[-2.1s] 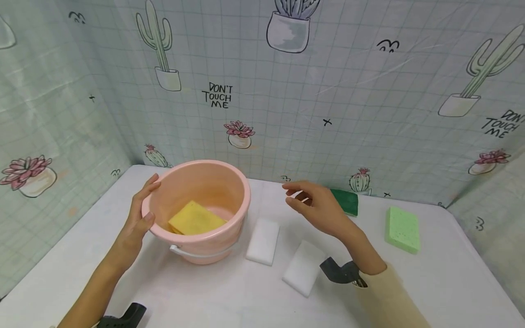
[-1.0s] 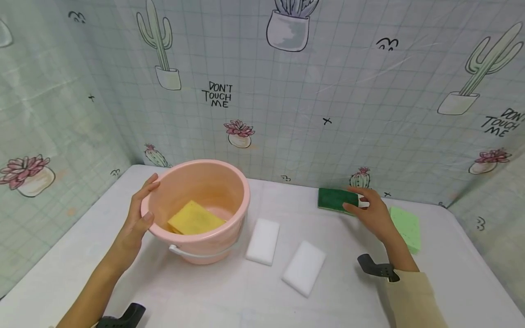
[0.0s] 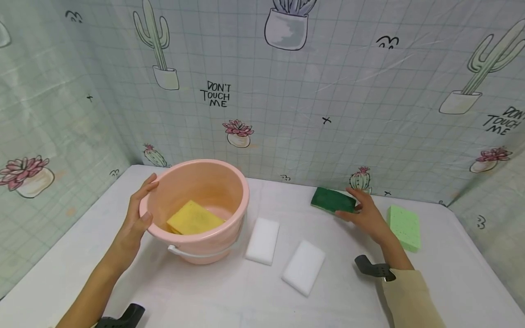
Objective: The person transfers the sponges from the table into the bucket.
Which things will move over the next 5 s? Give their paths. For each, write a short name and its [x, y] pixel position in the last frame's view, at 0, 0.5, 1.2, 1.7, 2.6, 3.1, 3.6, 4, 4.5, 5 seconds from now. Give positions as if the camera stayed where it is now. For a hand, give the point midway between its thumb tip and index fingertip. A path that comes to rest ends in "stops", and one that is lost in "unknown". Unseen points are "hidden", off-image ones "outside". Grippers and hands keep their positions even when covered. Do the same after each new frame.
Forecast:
dark green scouring sponge: [334, 201] [331, 204] [331, 205] [331, 204] [326, 194] [314, 193] [301, 184] [290, 180] [270, 178] [238, 179]
right hand: [342, 200] [340, 208] [341, 211] [342, 211] [339, 201] [329, 199] [317, 191] [307, 187] [289, 186] [258, 187]

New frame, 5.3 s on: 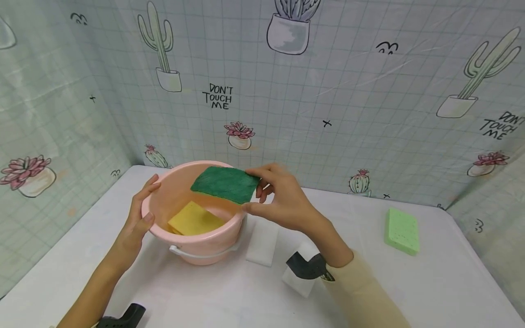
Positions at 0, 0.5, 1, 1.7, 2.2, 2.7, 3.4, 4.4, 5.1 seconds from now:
dark green scouring sponge: [225, 185] [194, 197] [186, 202] [189, 207] [186, 208] [186, 216] [189, 217] [197, 216] [197, 216]
right hand: [242, 191] [208, 200] [197, 204] [194, 208] [191, 207] [199, 209] [199, 205] [249, 179] [331, 195]

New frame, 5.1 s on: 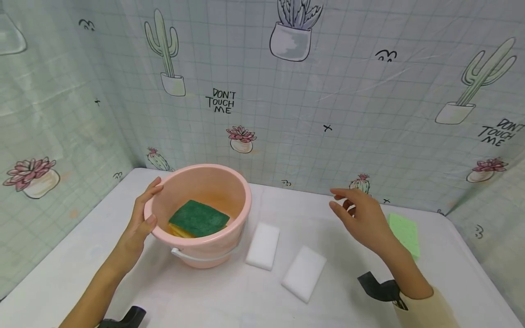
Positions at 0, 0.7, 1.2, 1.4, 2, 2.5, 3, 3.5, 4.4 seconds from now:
light green sponge: [405, 234] [405, 234] [405, 234] [405, 234] [403, 235] [404, 234] [403, 233] [401, 232] [389, 224]
right hand: [331, 200] [397, 226] [418, 243] [416, 244] [405, 243] [405, 242] [406, 243] [409, 245] [398, 234]

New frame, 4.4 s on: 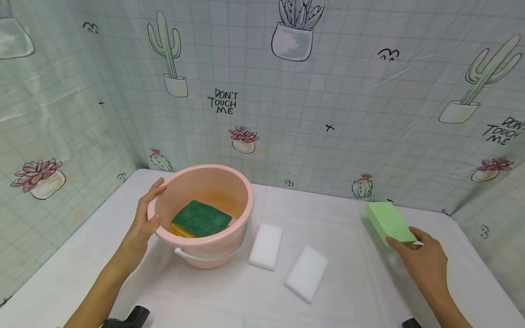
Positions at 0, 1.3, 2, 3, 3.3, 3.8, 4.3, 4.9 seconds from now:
light green sponge: [391, 224] [337, 186] [289, 173] [214, 187] [205, 194] [194, 208] [191, 209] [193, 213]
right hand: [401, 234] [349, 195] [302, 184] [228, 194] [216, 199] [201, 209] [198, 213] [210, 220]

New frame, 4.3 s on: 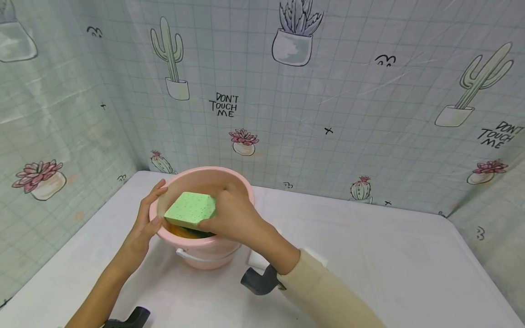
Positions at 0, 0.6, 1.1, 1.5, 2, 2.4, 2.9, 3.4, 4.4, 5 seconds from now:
right hand: [199, 215] [211, 222] [213, 200] [241, 197] [279, 210] [301, 225] [312, 247] [313, 258] [320, 269] [317, 271]

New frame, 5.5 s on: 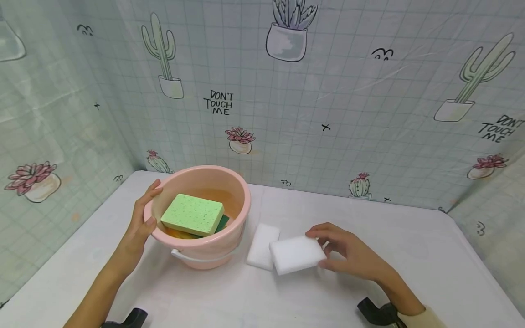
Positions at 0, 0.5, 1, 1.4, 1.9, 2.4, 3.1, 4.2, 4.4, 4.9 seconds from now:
white foam sponge: [297, 254] [287, 232] [273, 211] [249, 198] [226, 183] [212, 182] [205, 179] [212, 185] [210, 187] [226, 207]
right hand: [313, 251] [303, 235] [289, 216] [266, 202] [243, 191] [228, 187] [221, 184] [224, 182] [222, 181] [226, 178]

